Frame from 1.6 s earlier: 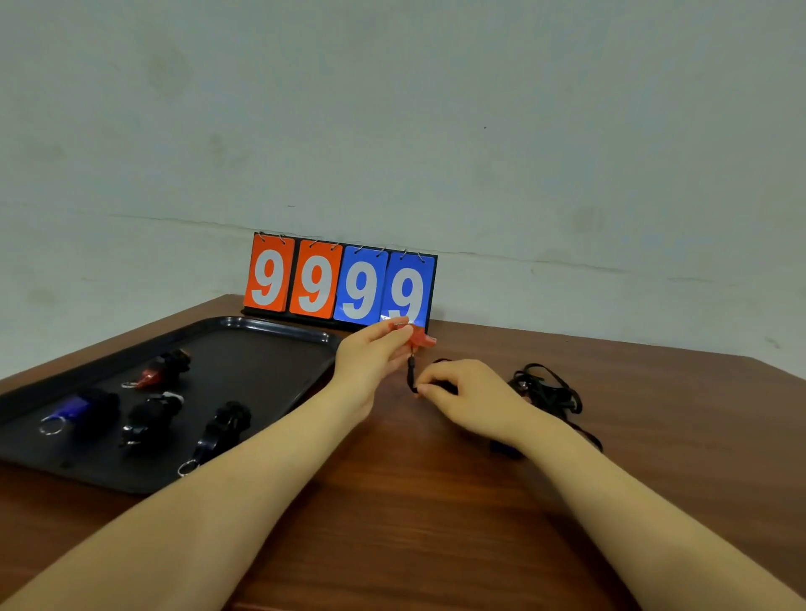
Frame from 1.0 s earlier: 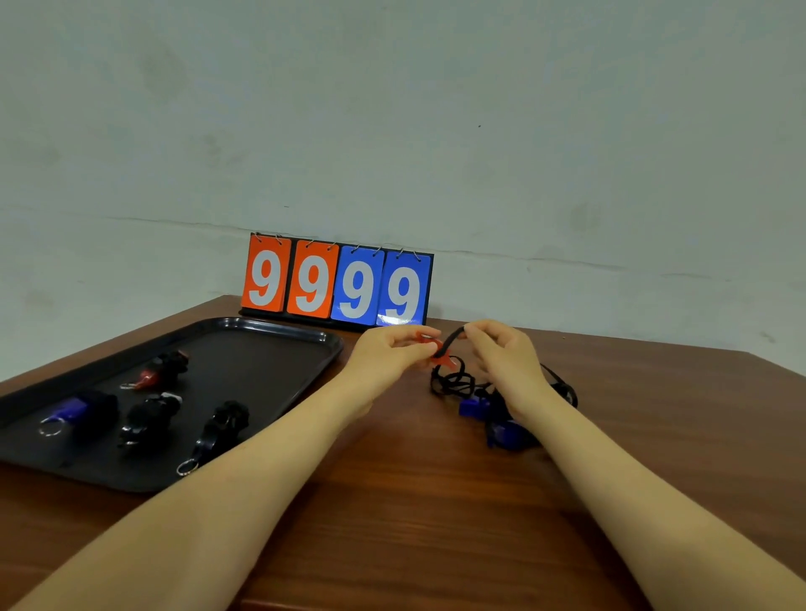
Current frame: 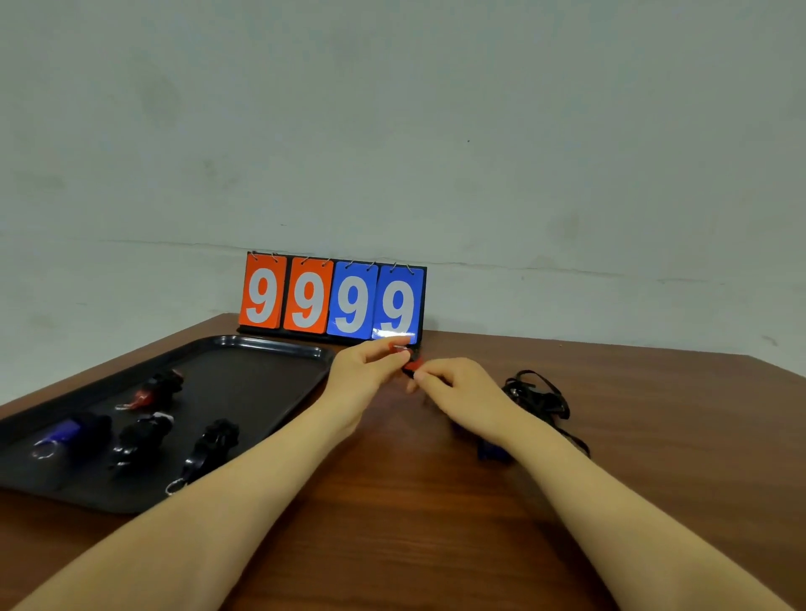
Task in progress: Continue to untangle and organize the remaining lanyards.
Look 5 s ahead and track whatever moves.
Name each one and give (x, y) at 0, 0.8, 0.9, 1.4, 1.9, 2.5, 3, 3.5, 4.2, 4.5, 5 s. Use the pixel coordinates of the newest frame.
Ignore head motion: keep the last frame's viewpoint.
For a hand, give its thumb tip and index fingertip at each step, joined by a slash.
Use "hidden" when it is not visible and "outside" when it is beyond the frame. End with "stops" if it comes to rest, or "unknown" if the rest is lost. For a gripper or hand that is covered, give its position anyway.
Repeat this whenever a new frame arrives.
red whistle with black lanyard: (413, 369) (439, 365) (439, 362) (419, 347) (417, 364) (430, 348) (409, 355) (426, 374) (423, 341) (418, 348) (412, 369)
left hand: (405, 353)/(404, 335) (430, 360)/(443, 346) (429, 357)/(441, 343) (401, 342)/(408, 330) (406, 355)/(414, 340) (418, 345)/(430, 333) (399, 344)/(403, 329) (419, 363)/(429, 351) (411, 341)/(420, 328) (404, 343)/(410, 331) (408, 358)/(415, 344)
right hand: (417, 369)/(405, 392) (440, 344)/(440, 375) (440, 346)/(440, 376) (410, 368)/(397, 385) (445, 339)/(434, 363) (435, 344)/(438, 376) (413, 369)/(411, 391) (435, 351)/(433, 378) (437, 342)/(433, 371) (419, 366)/(411, 390) (434, 344)/(428, 374)

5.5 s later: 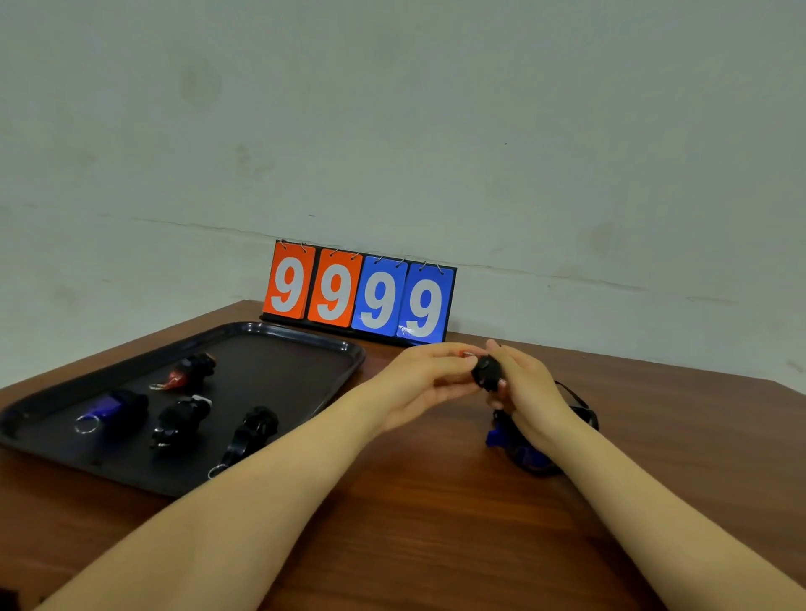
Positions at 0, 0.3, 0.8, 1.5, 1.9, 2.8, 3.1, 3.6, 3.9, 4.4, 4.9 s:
red whistle with black lanyard: (486, 372) (482, 353) (461, 338) (446, 354) (449, 356) (460, 368) (470, 364) (454, 365) (457, 363) (440, 365) (452, 369)
left hand: (475, 363)/(491, 354) (470, 348)/(481, 338) (445, 334)/(450, 325) (435, 347)/(433, 340) (438, 350)/(433, 345) (457, 354)/(463, 361) (463, 351)/(470, 349) (449, 357)/(463, 351) (445, 352)/(462, 368) (444, 341)/(457, 368) (464, 339)/(462, 388)
right hand: (484, 341)/(464, 362) (493, 340)/(475, 359) (476, 343)/(468, 360) (467, 364)/(464, 358) (469, 362)/(463, 350) (473, 356)/(474, 364) (483, 353)/(482, 365) (467, 353)/(454, 357) (470, 352)/(459, 354) (454, 359)/(448, 354) (467, 357)/(460, 367)

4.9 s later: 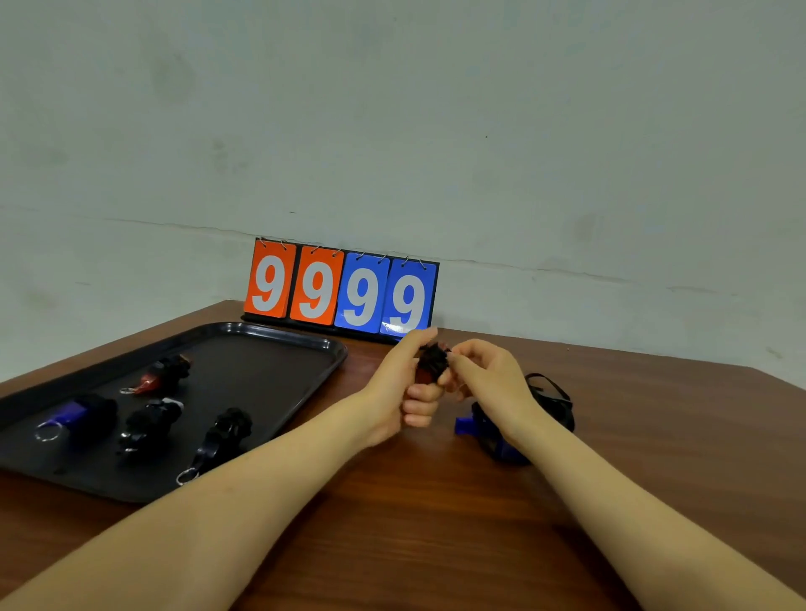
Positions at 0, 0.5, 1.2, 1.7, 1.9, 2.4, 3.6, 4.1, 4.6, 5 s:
red whistle with black lanyard: (431, 364) (426, 363) (410, 347) (431, 363) (427, 371) (440, 374) (429, 357) (420, 357) (414, 354) (436, 360)
left hand: (441, 333)/(439, 383) (437, 336)/(440, 367) (419, 325)/(427, 352) (425, 341)/(435, 373) (413, 347)/(422, 363) (423, 339)/(427, 361) (433, 328)/(447, 342) (426, 332)/(440, 344) (414, 330)/(430, 339) (423, 332)/(451, 345)
right hand: (447, 352)/(440, 361) (440, 356)/(433, 365) (435, 349)/(441, 352) (440, 347)/(434, 343) (434, 355)/(430, 358) (443, 356)/(439, 364) (447, 341)/(430, 337) (438, 346)/(430, 329) (427, 345)/(416, 327) (436, 352)/(437, 336)

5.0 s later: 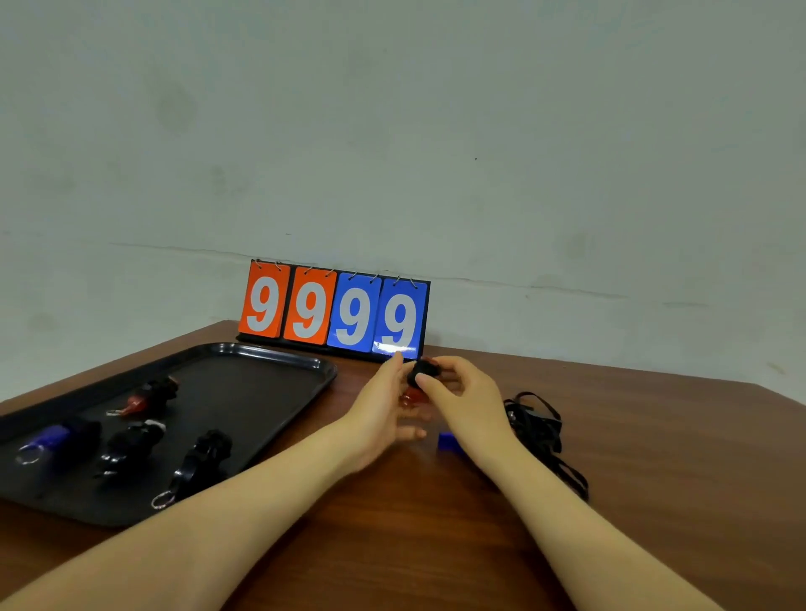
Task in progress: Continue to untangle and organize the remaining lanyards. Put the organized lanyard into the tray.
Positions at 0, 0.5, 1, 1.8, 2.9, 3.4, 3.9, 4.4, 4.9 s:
red whistle with black lanyard: (419, 379) (386, 384) (212, 393) (204, 403) stops
blue whistle with black lanyard: (448, 442) (448, 442) (448, 442) (448, 442) (453, 433) (420, 349) (423, 333) (400, 390) (447, 429)
tangled bunch of black lanyards with whistles: (535, 432) (535, 432) (535, 432) (535, 432) (535, 432) (507, 460) (482, 448) (485, 429) (496, 433)
left hand: (406, 351)/(435, 364) (319, 334)/(321, 307) outside/(12, 402) outside (465, 438)/(463, 428) (414, 344)/(422, 353) (413, 323)/(428, 331) (396, 340)/(410, 360) (455, 374)/(461, 399)
right hand: (418, 372)/(420, 355) (391, 357)/(385, 368) (206, 370)/(227, 367) (202, 368)/(224, 390) (500, 371)/(482, 370) (463, 397)/(457, 394) (432, 407)/(436, 398) (468, 365)/(468, 387) (491, 351)/(474, 367)

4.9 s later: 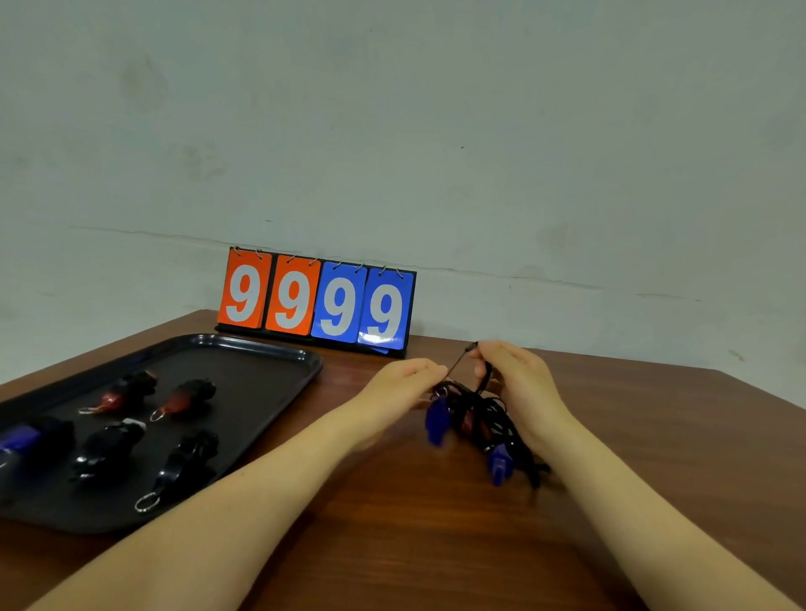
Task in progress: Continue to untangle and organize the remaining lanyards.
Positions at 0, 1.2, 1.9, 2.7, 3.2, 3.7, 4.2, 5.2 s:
blue whistle with black lanyard: (437, 421) (422, 413) (466, 385) (355, 345) (342, 405) (407, 426) (394, 421) (397, 424)
tangled bunch of black lanyards with whistles: (485, 425) (478, 425) (488, 425) (492, 421) (506, 424) (493, 438) (475, 427) (475, 423)
left hand: (445, 367)/(451, 391) (443, 378)/(435, 385) (432, 375)/(444, 400) (347, 306)/(351, 290) (362, 351)/(374, 369) (445, 358)/(445, 394) (353, 302)/(368, 319) (465, 372)/(473, 373)
right hand: (481, 344)/(464, 360) (495, 343)/(481, 347) (516, 315)/(500, 324) (494, 371)/(506, 395) (518, 318)/(507, 341) (468, 355)/(470, 381) (472, 388)/(480, 392) (478, 373)/(465, 377)

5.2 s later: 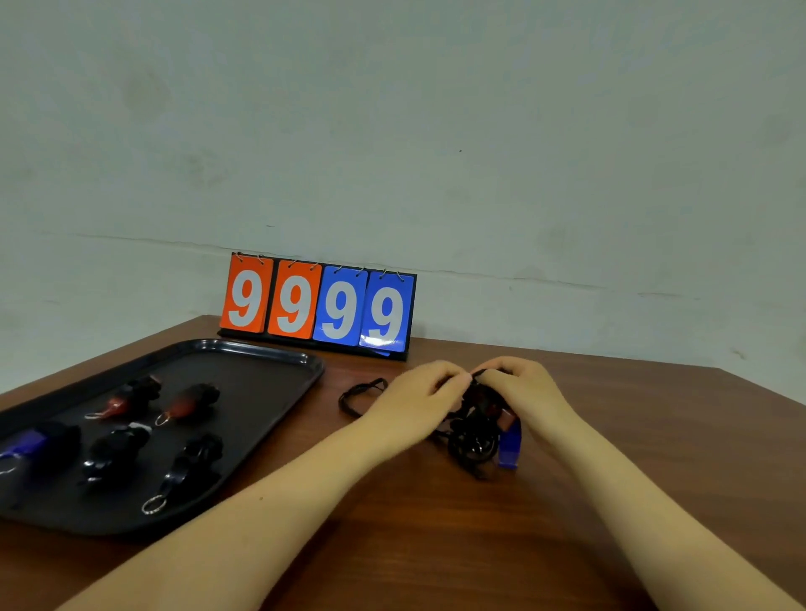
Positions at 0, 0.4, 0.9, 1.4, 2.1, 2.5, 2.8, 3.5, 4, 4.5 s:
tangled bunch of black lanyards with whistles: (477, 423) (446, 406) (442, 397) (454, 393) (452, 398) (451, 391) (446, 386) (431, 381) (439, 395) (439, 400)
left hand: (466, 372)/(474, 373) (425, 342)/(436, 365) (423, 348)/(437, 357) (441, 348)/(454, 360) (441, 354)/(452, 351) (431, 351)/(441, 366) (427, 342)/(435, 357) (404, 337)/(413, 335) (423, 343)/(437, 348) (438, 336)/(447, 359)
right hand: (479, 374)/(466, 377) (458, 381)/(451, 373) (445, 381)/(449, 366) (453, 383)/(466, 366) (473, 355)/(460, 373) (487, 349)/(480, 366) (465, 357)/(481, 324) (454, 376)/(488, 416) (442, 375)/(451, 381) (479, 338)/(464, 347)

